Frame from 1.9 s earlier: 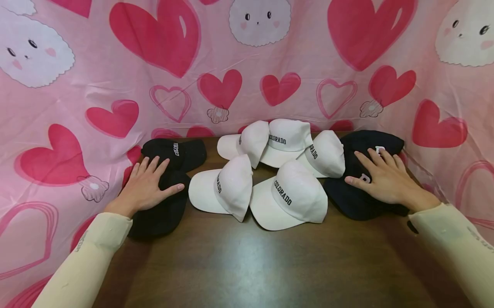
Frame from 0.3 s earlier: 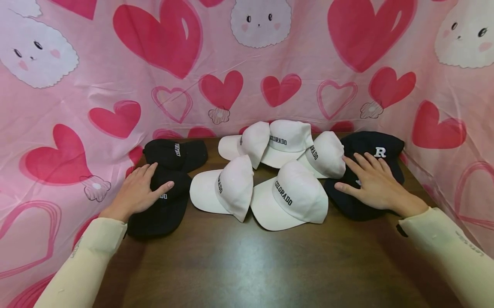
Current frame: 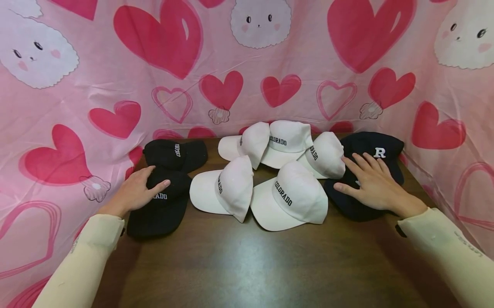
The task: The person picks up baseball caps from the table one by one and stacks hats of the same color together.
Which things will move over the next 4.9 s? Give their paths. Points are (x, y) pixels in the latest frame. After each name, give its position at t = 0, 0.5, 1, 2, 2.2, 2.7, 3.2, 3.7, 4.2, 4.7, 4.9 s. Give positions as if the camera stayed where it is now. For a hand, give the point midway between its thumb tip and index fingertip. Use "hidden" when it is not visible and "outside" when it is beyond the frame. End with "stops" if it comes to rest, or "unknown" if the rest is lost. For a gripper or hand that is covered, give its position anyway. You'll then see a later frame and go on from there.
black COLORADO cap: (161, 204) (161, 204) (159, 203) (155, 210) (155, 217) (154, 219) (160, 222) (172, 227) (181, 233) (190, 235) (194, 231)
left hand: (158, 175) (157, 177) (157, 178) (150, 184) (148, 184) (149, 187) (155, 191) (168, 197) (180, 202) (192, 201) (197, 197)

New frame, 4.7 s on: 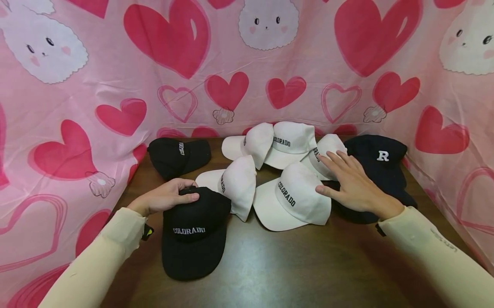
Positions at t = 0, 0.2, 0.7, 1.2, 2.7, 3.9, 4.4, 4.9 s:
black COLORADO cap: (194, 232) (199, 229) (205, 219) (203, 224) (208, 217) (203, 218) stops
left hand: (196, 199) (201, 195) (210, 186) (204, 184) (217, 199) (212, 194) (200, 180) (179, 165)

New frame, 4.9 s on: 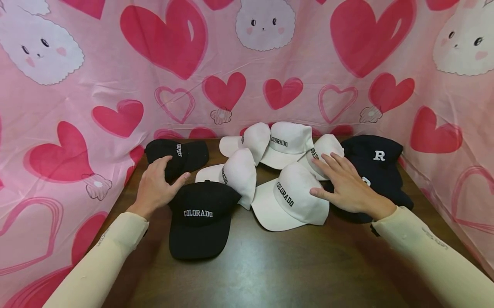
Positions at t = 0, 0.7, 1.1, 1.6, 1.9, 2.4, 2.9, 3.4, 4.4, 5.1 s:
black COLORADO cap: (176, 156) (176, 156) (176, 156) (176, 157) (175, 158) (171, 158) (168, 151) (166, 143) (178, 153) (185, 177)
left hand: (177, 166) (152, 157) (150, 154) (147, 154) (148, 154) (149, 141) (147, 131) (140, 121) (148, 121) (164, 139)

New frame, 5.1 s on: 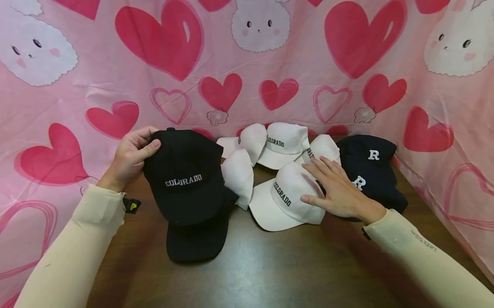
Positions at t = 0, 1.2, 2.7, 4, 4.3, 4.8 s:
black COLORADO cap: (184, 177) (189, 214) (197, 226) (197, 226) (196, 223) (193, 224)
left hand: (161, 139) (174, 176) (188, 188) (208, 204) (206, 201) (206, 200)

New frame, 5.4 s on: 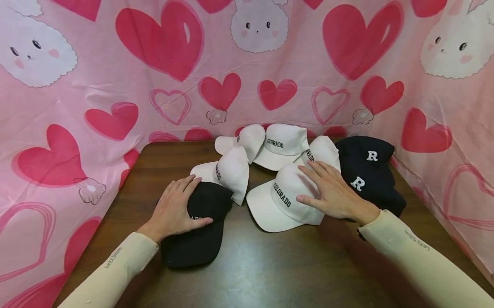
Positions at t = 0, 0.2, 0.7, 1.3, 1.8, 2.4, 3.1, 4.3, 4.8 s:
white COLORADO cap: (287, 199) (287, 199) (287, 199) (287, 199) (287, 199) (287, 199) (286, 200) (286, 206) (281, 213)
left hand: (205, 200) (207, 199) (217, 199) (231, 202) (238, 204) (239, 207) (231, 202) (226, 201) unknown
right hand: (300, 184) (301, 182) (302, 179) (305, 177) (307, 188) (305, 186) (301, 180) (290, 178) (282, 182)

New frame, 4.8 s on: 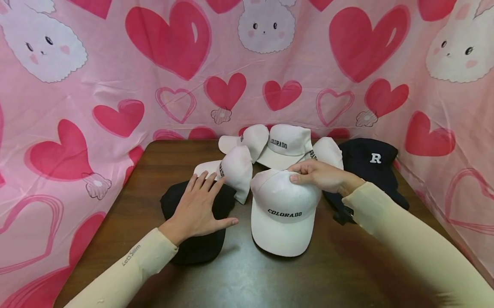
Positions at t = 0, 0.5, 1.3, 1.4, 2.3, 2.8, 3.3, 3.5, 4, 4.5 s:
right hand: (286, 181) (283, 183) (279, 180) (278, 179) (273, 169) (260, 162) (246, 155) (242, 161) (238, 169) (242, 167)

